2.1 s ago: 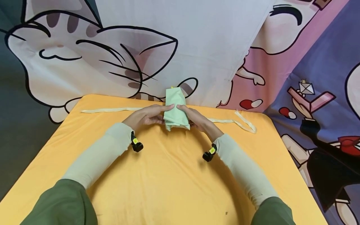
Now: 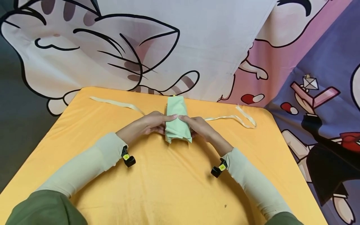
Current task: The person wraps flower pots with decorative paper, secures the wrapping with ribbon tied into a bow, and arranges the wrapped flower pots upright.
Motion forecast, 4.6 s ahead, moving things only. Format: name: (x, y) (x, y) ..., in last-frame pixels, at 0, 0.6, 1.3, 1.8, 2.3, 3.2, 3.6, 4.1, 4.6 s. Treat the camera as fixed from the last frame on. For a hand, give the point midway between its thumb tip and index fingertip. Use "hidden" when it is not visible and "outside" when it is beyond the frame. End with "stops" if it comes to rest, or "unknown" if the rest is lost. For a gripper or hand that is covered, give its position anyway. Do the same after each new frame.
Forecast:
cream satin ribbon: (206, 119) (206, 119) (206, 119) (165, 127) (165, 127) (179, 115) stops

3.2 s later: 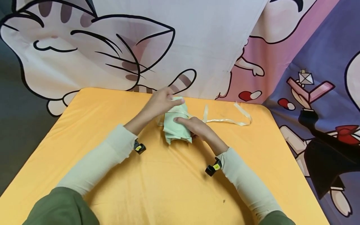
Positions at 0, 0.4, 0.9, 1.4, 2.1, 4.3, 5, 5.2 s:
flower pot wrapped in green paper: (177, 121) (177, 121) (176, 120) (177, 120) (176, 120) (176, 121) (175, 125) (175, 130)
cream satin ribbon: (176, 112) (176, 112) (176, 112) (176, 112) (181, 112) (183, 113) (152, 83) (177, 113)
left hand: (179, 106) (165, 121) (165, 126) (172, 124) stops
right hand: (177, 126) (175, 126) (175, 126) (179, 126) (204, 112) (230, 119) (158, 93) (158, 107)

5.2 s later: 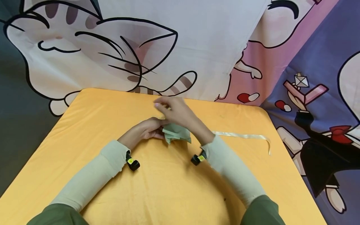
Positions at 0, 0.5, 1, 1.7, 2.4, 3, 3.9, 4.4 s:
flower pot wrapped in green paper: (176, 130) (177, 121) stops
cream satin ribbon: (219, 133) (219, 133) (219, 133) (179, 113) stops
right hand: (160, 107) (181, 132) (175, 129) (177, 130) (177, 128) (176, 127) (190, 122) (187, 114)

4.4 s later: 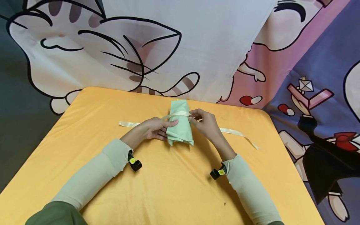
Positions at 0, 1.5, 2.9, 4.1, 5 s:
right hand: (189, 116) (189, 117) (189, 121) (194, 116) (206, 128)

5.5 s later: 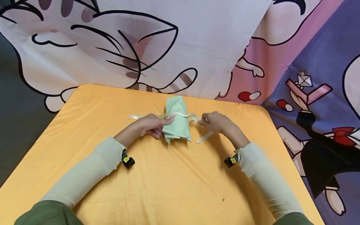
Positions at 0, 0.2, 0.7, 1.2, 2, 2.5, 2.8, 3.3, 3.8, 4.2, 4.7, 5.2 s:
cream satin ribbon: (178, 114) (178, 114) (175, 114) (175, 114) (173, 114) (173, 115) (173, 114) (172, 114) (167, 114) (168, 114) (168, 114) (170, 112)
left hand: (169, 124) (166, 119) (162, 123) (154, 124) (148, 123) (150, 123) (149, 123) (152, 121) (158, 115) (156, 118) (159, 105) (169, 108)
right hand: (200, 123) (198, 123) (199, 126) (206, 128) (209, 128) (217, 122) (230, 116) (181, 112) (170, 115) stops

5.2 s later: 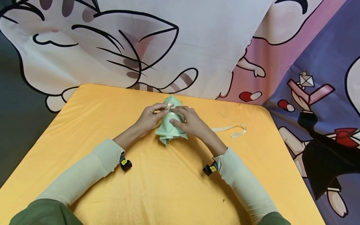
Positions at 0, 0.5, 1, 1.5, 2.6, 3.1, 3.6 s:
right hand: (170, 115) (171, 111) (173, 106) (176, 103) (194, 91) (168, 100) (168, 110)

